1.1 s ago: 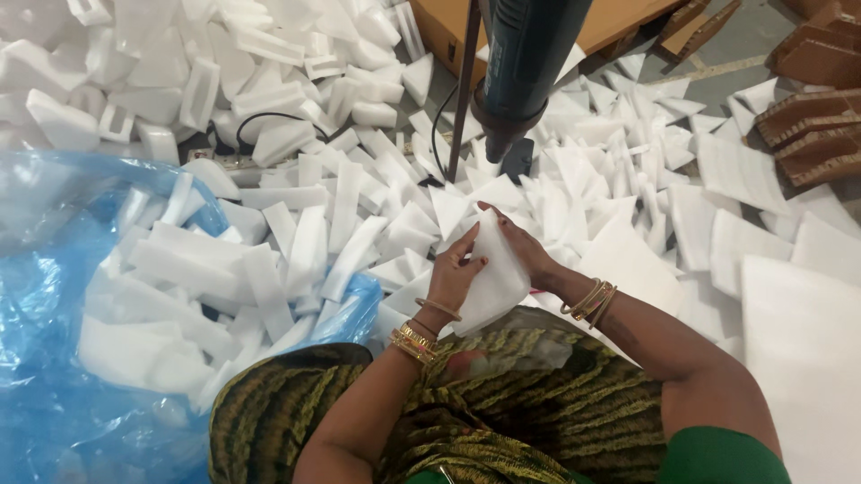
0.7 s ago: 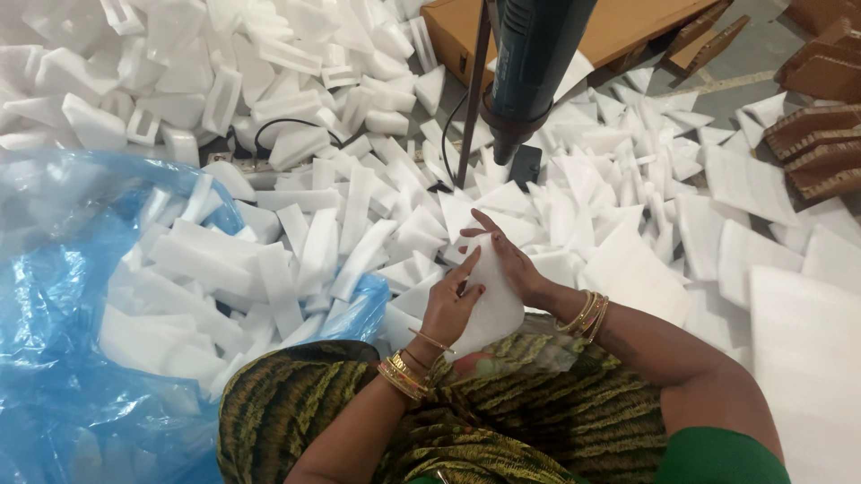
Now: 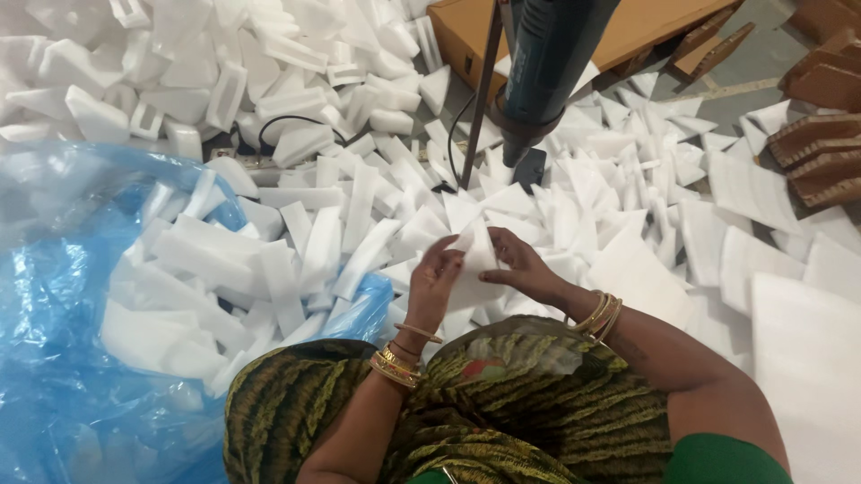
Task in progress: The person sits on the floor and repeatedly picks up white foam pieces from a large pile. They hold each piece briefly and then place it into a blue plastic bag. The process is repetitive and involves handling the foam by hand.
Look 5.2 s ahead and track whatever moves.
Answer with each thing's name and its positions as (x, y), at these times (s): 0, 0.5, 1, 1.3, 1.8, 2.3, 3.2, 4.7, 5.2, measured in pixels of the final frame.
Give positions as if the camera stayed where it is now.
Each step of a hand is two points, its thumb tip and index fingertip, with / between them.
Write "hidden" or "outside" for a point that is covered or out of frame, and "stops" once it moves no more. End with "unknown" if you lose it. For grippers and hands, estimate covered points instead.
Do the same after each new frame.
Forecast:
white foam corner cap: (474, 269) (469, 270) (497, 289) (503, 282) (483, 196) (495, 262) (471, 287) hidden hidden
left hand: (459, 262)/(455, 238) (457, 267)/(440, 230) (489, 290)/(482, 245) (492, 284)/(488, 241) (477, 179)/(479, 146) (490, 255)/(488, 223) (470, 283)/(477, 239) (277, 88)/(232, 68) (256, 335)/(228, 310)
right hand: (482, 280)/(477, 232) (501, 249)/(504, 209) (505, 238)/(488, 227) (513, 230)/(491, 224) (504, 150)/(491, 148) (505, 212)/(487, 200) (494, 256)/(472, 232) (534, 311)/(522, 291) (543, 305)/(535, 285)

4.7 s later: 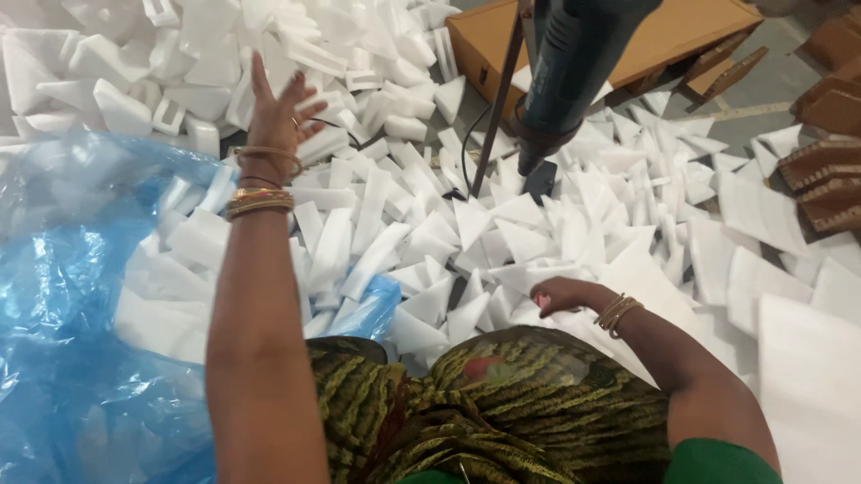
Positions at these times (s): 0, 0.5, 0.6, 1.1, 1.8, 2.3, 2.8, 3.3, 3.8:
long white foam strip: hidden hidden hidden hidden hidden (426, 275) (477, 313) (478, 306) (485, 301)
white foam triangle: hidden hidden hidden hidden (502, 293) (507, 214) (498, 272) (504, 268) (512, 265)
left hand: (300, 85)/(256, 63) (263, 328)/(237, 302) (271, 343)/(245, 318) (258, 345)/(251, 339) (330, 258)/(328, 247) (425, 195)/(432, 187) (455, 254)/(464, 241) (470, 247)/(474, 229) (479, 240)/(478, 221)
right hand: (541, 319)/(530, 298) (550, 313)/(542, 292) (543, 321)/(542, 301) (518, 328)/(528, 297) (499, 278)/(504, 272) (538, 230)/(536, 208) (515, 279)/(509, 257) (518, 268)/(506, 242) (525, 264)/(512, 238)

